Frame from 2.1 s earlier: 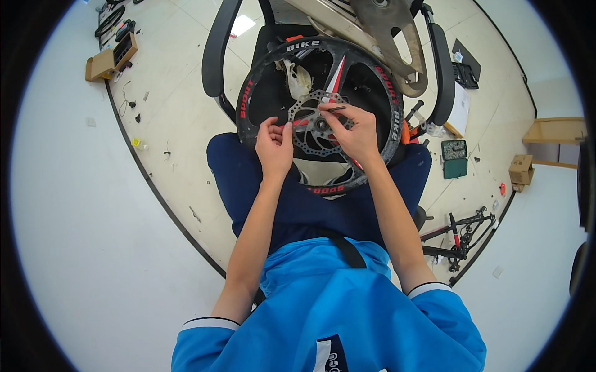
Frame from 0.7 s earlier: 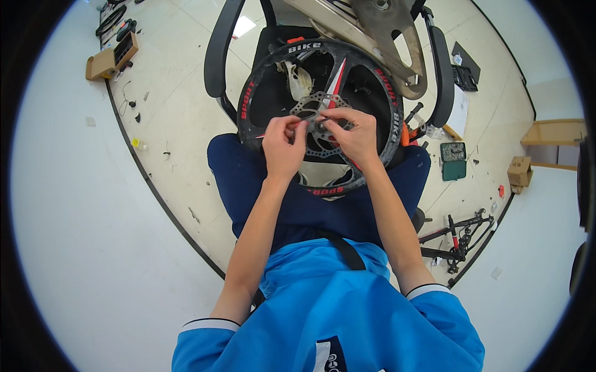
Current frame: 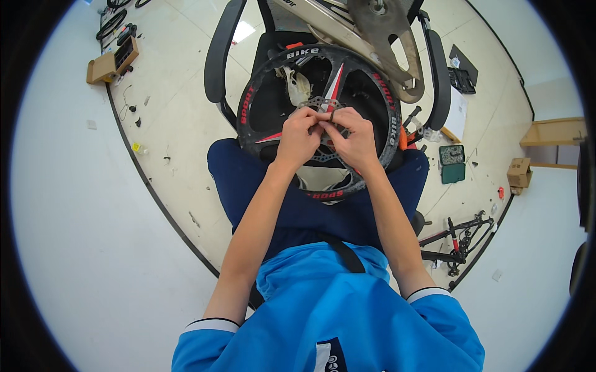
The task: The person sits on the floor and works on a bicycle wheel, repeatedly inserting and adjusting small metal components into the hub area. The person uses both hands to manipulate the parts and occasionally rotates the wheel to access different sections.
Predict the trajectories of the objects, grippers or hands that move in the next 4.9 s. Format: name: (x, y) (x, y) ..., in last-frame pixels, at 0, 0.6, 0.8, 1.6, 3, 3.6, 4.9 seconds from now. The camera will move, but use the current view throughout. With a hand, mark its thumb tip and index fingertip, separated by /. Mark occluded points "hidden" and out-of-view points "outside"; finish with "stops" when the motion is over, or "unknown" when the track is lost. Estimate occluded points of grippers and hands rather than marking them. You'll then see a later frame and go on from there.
black hex key: (332, 116) (326, 120) (329, 123) hidden (358, 192) hidden (326, 123)
left hand: (320, 124)/(326, 117) (320, 122)/(324, 115) (319, 122)/(323, 115) (316, 125)/(323, 118) (290, 129)/(288, 124) (309, 130)/(308, 124) (314, 131)/(313, 123)
right hand: (322, 126)/(322, 113) (323, 122)/(325, 114) (327, 123)/(328, 115) (318, 126)/(324, 117) (358, 168)/(356, 172) (350, 192)/(350, 195) (332, 114)/(333, 120)

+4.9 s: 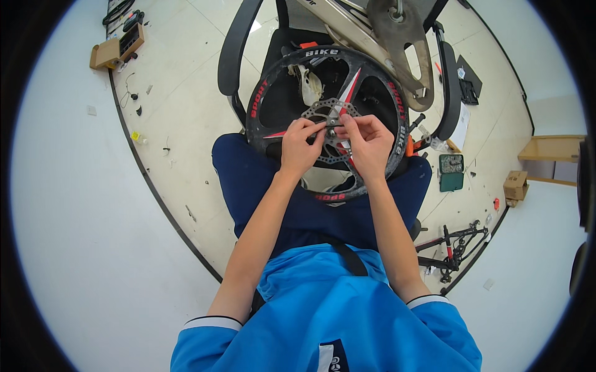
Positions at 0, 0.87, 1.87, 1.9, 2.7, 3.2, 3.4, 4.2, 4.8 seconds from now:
black hex key: (338, 126) (332, 131) (330, 149) (331, 150) (313, 148) (317, 145) (317, 144) (334, 144) (326, 143)
right hand: (345, 117)/(346, 123) (327, 132)/(330, 129) (318, 144)/(320, 134) (319, 145)/(320, 134) (318, 144)/(318, 138) (320, 144)/(321, 138) (319, 143)/(321, 139) (323, 140)/(327, 133) (321, 140)/(323, 133)

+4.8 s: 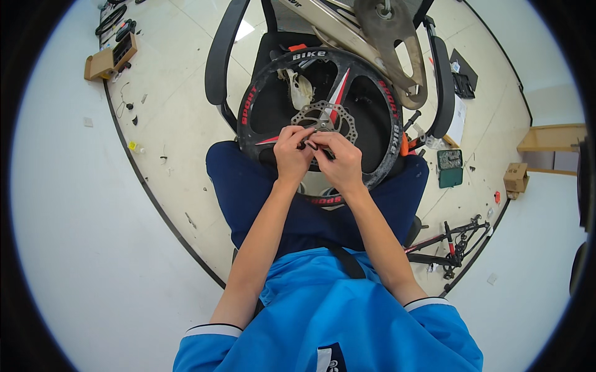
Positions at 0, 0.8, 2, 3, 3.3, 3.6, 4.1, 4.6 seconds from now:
black hex key: (319, 147) (326, 146) (323, 145) (320, 134) (321, 134) (313, 133) (314, 143) hidden

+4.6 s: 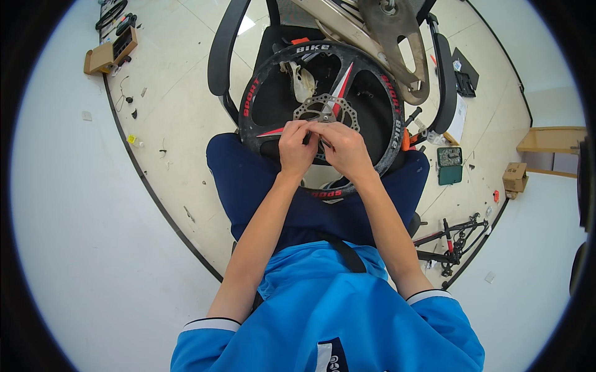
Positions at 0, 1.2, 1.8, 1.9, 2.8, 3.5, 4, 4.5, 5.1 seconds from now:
black hex key: hidden (322, 131) (380, 134) (379, 139) (360, 126) stops
left hand: (315, 130)/(315, 122) (314, 132)/(317, 119) (314, 128)/(314, 121) (307, 126)/(305, 120) (272, 121)/(276, 117) (300, 115)/(294, 125) stops
right hand: (322, 138)/(314, 129) (319, 131)/(319, 124) (368, 134)/(369, 132) (368, 139)/(367, 137) (354, 124)/(350, 130) (352, 123)/(346, 126) stops

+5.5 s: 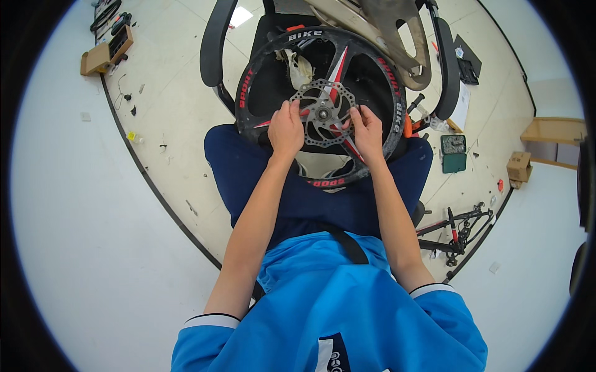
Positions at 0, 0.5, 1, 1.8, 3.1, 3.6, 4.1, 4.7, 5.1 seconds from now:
black hex key: (359, 108) (358, 108) (359, 108) (359, 108) (347, 158) (343, 151) (354, 150) (359, 133) (350, 120)
small metal bolt: hidden hidden hidden hidden (327, 161) (325, 152) (313, 109) stops
left hand: (296, 102)/(292, 113) (296, 101)/(292, 113) (296, 101)/(292, 112) (296, 101)/(293, 113) (323, 164)/(325, 156) (322, 155)/(323, 146) (311, 112)/(309, 106) (314, 113)/(312, 108) (315, 113)/(313, 108)
right hand: (351, 108)/(345, 114) (351, 108)/(345, 113) (351, 107)/(345, 112) (351, 108)/(345, 113) (328, 164)/(328, 161) (331, 157)/(325, 150) (343, 157)/(335, 154) (346, 136)/(336, 133) (361, 108)/(340, 112)

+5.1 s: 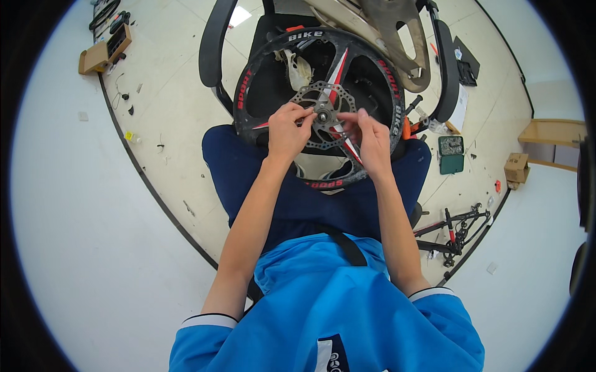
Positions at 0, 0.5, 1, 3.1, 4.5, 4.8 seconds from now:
black hex key: (349, 122) (339, 106) (327, 110) hidden (322, 110) (324, 111)
right hand: (360, 110)/(339, 114) (327, 107)/(325, 107) (316, 116)/(318, 111) (320, 120)/(316, 110) (319, 115)/(317, 107) (318, 115)/(319, 107)

